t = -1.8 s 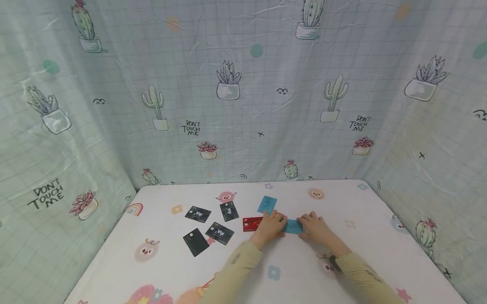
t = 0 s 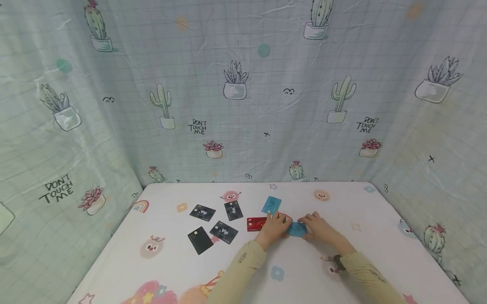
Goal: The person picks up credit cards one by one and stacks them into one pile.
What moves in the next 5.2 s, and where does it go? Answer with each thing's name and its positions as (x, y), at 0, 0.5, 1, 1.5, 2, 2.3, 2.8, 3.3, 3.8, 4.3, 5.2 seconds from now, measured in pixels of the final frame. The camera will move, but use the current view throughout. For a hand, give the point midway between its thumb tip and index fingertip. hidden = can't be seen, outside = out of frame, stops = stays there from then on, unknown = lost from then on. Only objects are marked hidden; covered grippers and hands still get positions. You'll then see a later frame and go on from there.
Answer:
blue VIP card: (298, 229) (297, 229) (297, 228) (298, 228) (297, 230) (296, 230) (293, 230) (289, 233) (284, 233) (280, 233) (269, 232)
left hand: (289, 229) (289, 229) (288, 228) (289, 228) (289, 231) (286, 231) (283, 232) (280, 234) (274, 234) (269, 234) (259, 231)
right hand: (300, 231) (300, 230) (300, 230) (299, 230) (300, 232) (299, 232) (296, 233) (292, 235) (287, 235) (283, 235) (277, 234)

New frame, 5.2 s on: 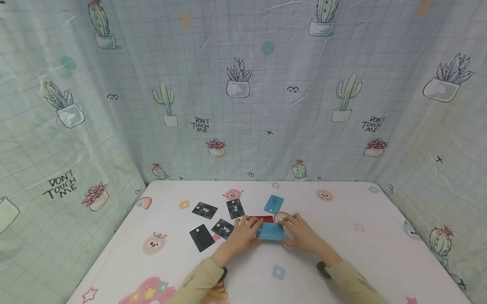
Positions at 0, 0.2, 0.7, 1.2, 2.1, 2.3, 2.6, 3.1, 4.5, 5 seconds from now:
blue VIP card: (271, 231) (270, 230) (267, 227) stops
left hand: (261, 230) (259, 229) (256, 227) (255, 224) stops
right hand: (279, 233) (277, 232) (274, 228) (272, 225) (269, 224) (269, 224) (268, 224) (269, 223) (270, 224) (273, 222)

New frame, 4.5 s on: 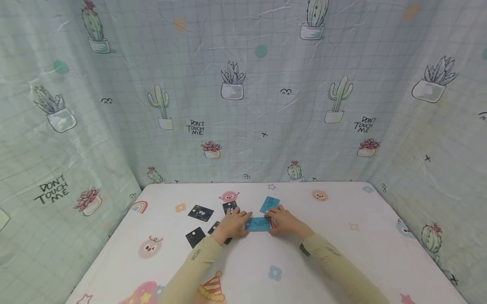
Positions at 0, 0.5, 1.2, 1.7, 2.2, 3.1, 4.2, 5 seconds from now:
left hand: (249, 224) (251, 222) (260, 215) (268, 211) (268, 206) (272, 211) (268, 216) (260, 213)
right hand: (266, 226) (269, 224) (277, 217) (279, 210) (278, 204) (272, 203) (275, 209) (273, 214)

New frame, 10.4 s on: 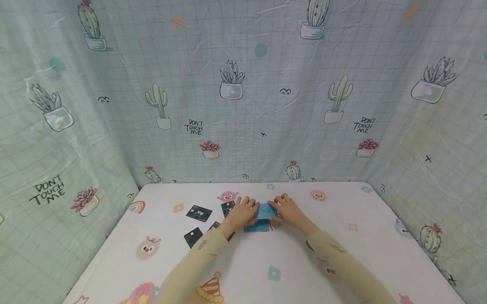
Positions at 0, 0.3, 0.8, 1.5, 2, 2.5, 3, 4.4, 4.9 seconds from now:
blue VIP card: (266, 211) (265, 213) (262, 217) (259, 219) (257, 219) (255, 220) (256, 222) stops
left hand: (257, 212) (256, 214) (250, 218) (248, 221) (245, 220) (244, 222) (246, 224) stops
right hand: (268, 212) (268, 214) (266, 217) (262, 220) (261, 220) (261, 222) (262, 223) stops

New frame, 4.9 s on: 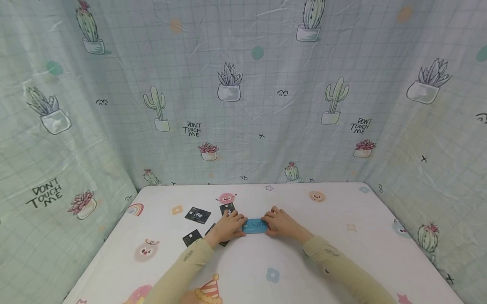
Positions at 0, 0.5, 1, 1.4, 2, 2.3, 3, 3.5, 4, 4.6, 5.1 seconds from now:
left hand: (246, 227) (245, 228) (245, 228) (245, 228) (247, 229) (249, 235) (244, 247) (228, 253) (220, 251) (210, 245) (209, 241)
right hand: (262, 227) (262, 228) (262, 228) (262, 228) (265, 229) (266, 231) (263, 240) (255, 245) (247, 246) (236, 245) (230, 242)

